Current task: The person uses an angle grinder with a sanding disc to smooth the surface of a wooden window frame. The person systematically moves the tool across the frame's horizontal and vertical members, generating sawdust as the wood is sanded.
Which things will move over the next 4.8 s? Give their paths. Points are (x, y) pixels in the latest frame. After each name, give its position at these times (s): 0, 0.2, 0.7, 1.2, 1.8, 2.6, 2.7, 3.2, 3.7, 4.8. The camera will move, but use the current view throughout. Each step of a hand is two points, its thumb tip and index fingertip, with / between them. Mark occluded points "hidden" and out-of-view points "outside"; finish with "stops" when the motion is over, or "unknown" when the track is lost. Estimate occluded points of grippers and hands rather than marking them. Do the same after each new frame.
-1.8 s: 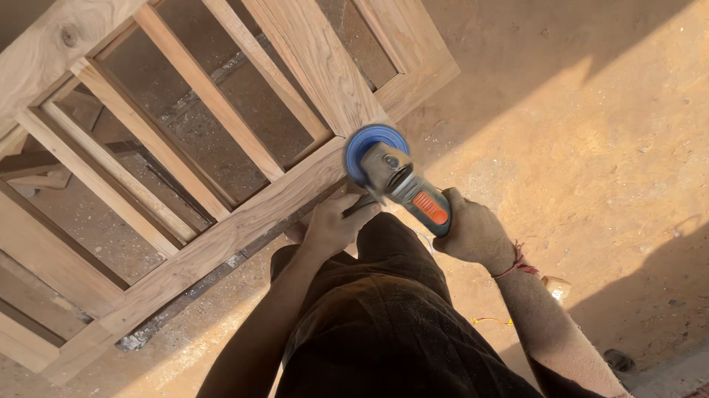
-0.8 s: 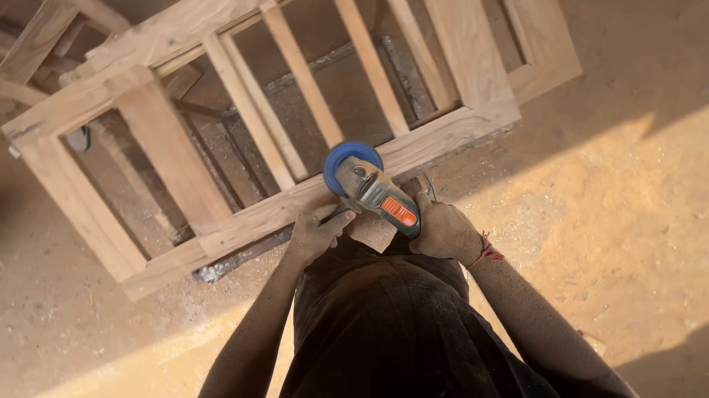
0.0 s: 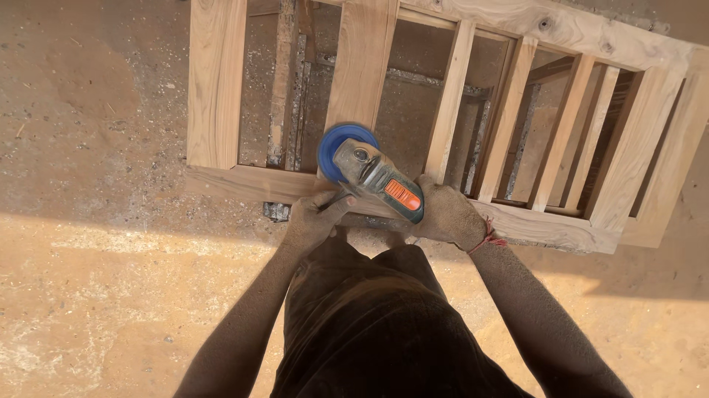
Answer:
angle grinder with blue sanding disc: (371, 174) (389, 125) outside (362, 116) (420, 108) outside outside (382, 185) (435, 23) (400, 122)
left hand: (352, 202)/(346, 200) (372, 156)/(367, 159) (400, 14)/(388, 40) (360, 155)/(358, 155) (425, 145)/(416, 145) outside/(464, 22) (453, 37)/(448, 58) (400, 220)/(394, 218) (442, 63)/(442, 73) (415, 161)/(407, 161)
right hand: (417, 235)/(422, 188) (443, 189)/(445, 144) (478, 59)/outside (443, 141)/(422, 98) (499, 104)/(471, 72) (557, 6)/outside (542, 32)/outside (456, 157)/(425, 134) (521, 23)/outside (474, 100)/(447, 77)

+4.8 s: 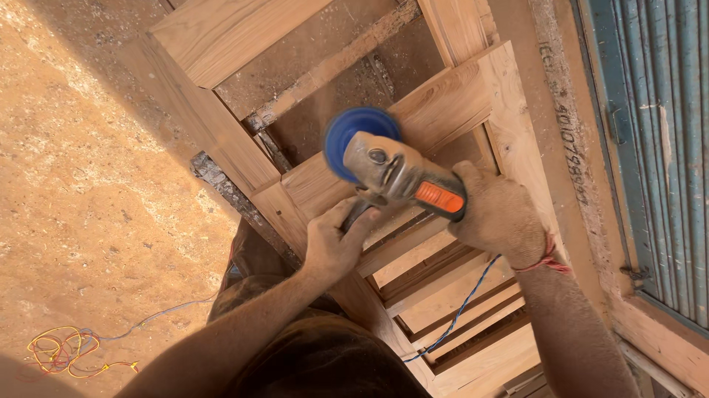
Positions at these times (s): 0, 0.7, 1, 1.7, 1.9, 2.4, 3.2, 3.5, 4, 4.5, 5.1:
angle grinder with blue sanding disc: (391, 172) (548, 100) (546, 115) (531, 101) (533, 123) (537, 233) (502, 35) (532, 72) (532, 85) (525, 188) (530, 266)
left hand: (371, 217)/(365, 204) (522, 130)/(500, 131) (525, 133)/(501, 131) (505, 112)/(484, 108) (506, 136)/(486, 126) (527, 236)/(509, 220) (480, 43)/(452, 44) (506, 71)/(479, 68) (508, 87)/(486, 85) (510, 192)/(487, 181) (532, 269)/(512, 255)
right hand: (456, 219)/(457, 182) (550, 184)/(574, 137) (528, 187)/(556, 146) (513, 183)/(544, 141) (514, 197)/(552, 147) (500, 281)/(528, 262) (478, 143)/(512, 102) (499, 162)/(540, 118) (504, 171)/(541, 132) (496, 252)/(524, 229) (487, 306)/(506, 294)

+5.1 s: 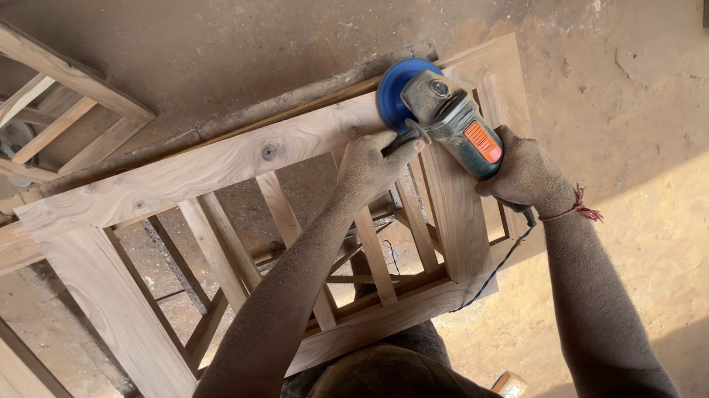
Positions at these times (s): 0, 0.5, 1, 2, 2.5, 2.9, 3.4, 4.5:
angle grinder with blue sanding disc: (449, 115) (417, 118) (167, 143) (155, 339) (139, 331) (40, 194) (68, 166) outside
left hand: (423, 146)/(408, 150) (385, 144)/(359, 154) (141, 192)/(148, 189) (163, 382)/(174, 368) (153, 372)/(164, 356) (39, 260)/(75, 256) (49, 234)/(82, 238) outside
right hand: (482, 191)/(492, 145) (432, 203)/(449, 160) (258, 212)/(253, 145) (234, 347)/(205, 298) (220, 324)/(188, 289) (172, 209)/(117, 149) (205, 196)/(165, 124) outside/(241, 384)

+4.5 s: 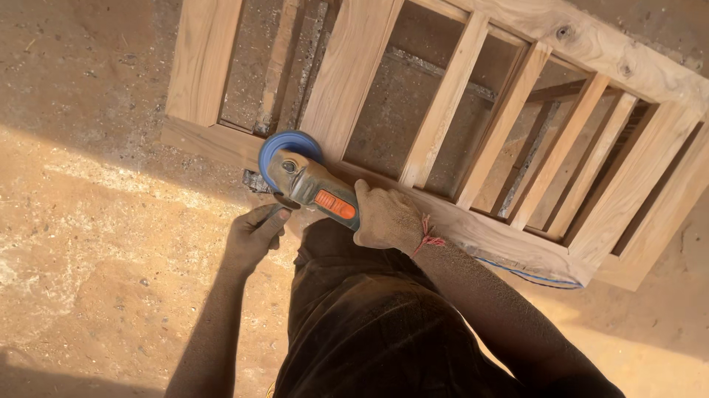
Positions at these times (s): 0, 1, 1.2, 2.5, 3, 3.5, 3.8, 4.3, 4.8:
angle grinder with blue sanding disc: (304, 185) (464, 265) (394, 224) (366, 208) (436, 258) (528, 308) (578, 334) (464, 262) (325, 184)
left hand: (286, 214)/(288, 211) (433, 275)/(429, 265) (364, 243)/(365, 236) (339, 229)/(338, 219) (409, 275)/(404, 264) (511, 317)/(502, 301) (564, 332)/(537, 314) (443, 268)/(435, 255) (300, 208)/(299, 199)
right hand: (371, 238)/(371, 201) (453, 324)/(478, 294) (413, 290)/(429, 254) (394, 276)/(413, 231) (442, 325)/(465, 290) (512, 366)/(534, 342) (539, 380)/(563, 364) (456, 324)/(481, 291) (369, 256)/(385, 219)

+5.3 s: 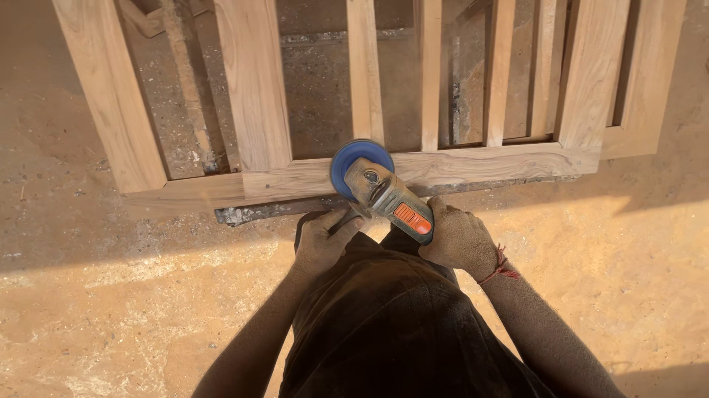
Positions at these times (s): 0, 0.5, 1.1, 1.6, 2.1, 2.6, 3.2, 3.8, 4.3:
angle grinder with blue sanding disc: (382, 195) (498, 214) (533, 194) outside (548, 125) (521, 227) (496, 26) (484, 98) (493, 190)
left hand: (358, 224)/(355, 209) (477, 233)/(469, 221) (527, 200)/(507, 187) (512, 4)/(486, 12) (527, 132)/(503, 140) (507, 229)/(482, 228) (467, 35)/(450, 49) (463, 117)/(445, 119) (480, 207)/(458, 194)
right hand: (425, 251)/(433, 208) (516, 275)/(528, 241) (529, 255)/(543, 227) (540, 83)/(558, 49) (552, 193)/(563, 162) (514, 279)/(530, 253) (503, 108)/(518, 78) (512, 168)/(520, 128) (522, 248)/(526, 215)

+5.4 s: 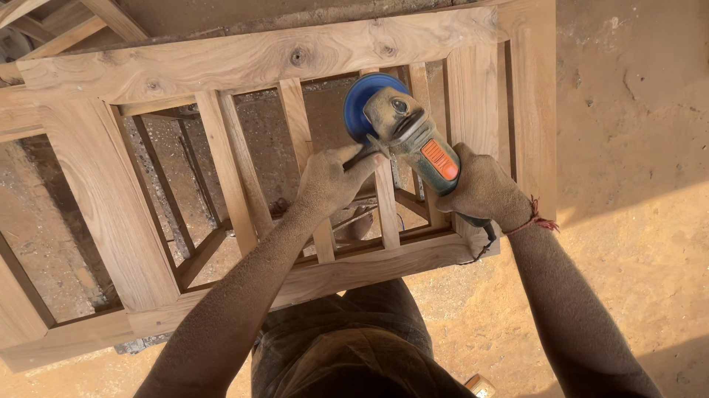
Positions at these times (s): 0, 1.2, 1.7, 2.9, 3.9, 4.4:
angle grinder with blue sanding disc: (409, 132) (420, 275) (402, 322) (350, 163) (378, 312) (349, 161)
left hand: (385, 157)/(366, 147) (394, 305)/(378, 283) (374, 352)/(364, 335) (316, 195)/(309, 190) (354, 348)/(345, 324) (318, 191)/(312, 185)
right hand: (443, 209)/(453, 159) (449, 338)/(456, 293) (417, 374)/(431, 338) (386, 242)/(405, 187) (406, 360)/(415, 320) (383, 242)/(403, 190)

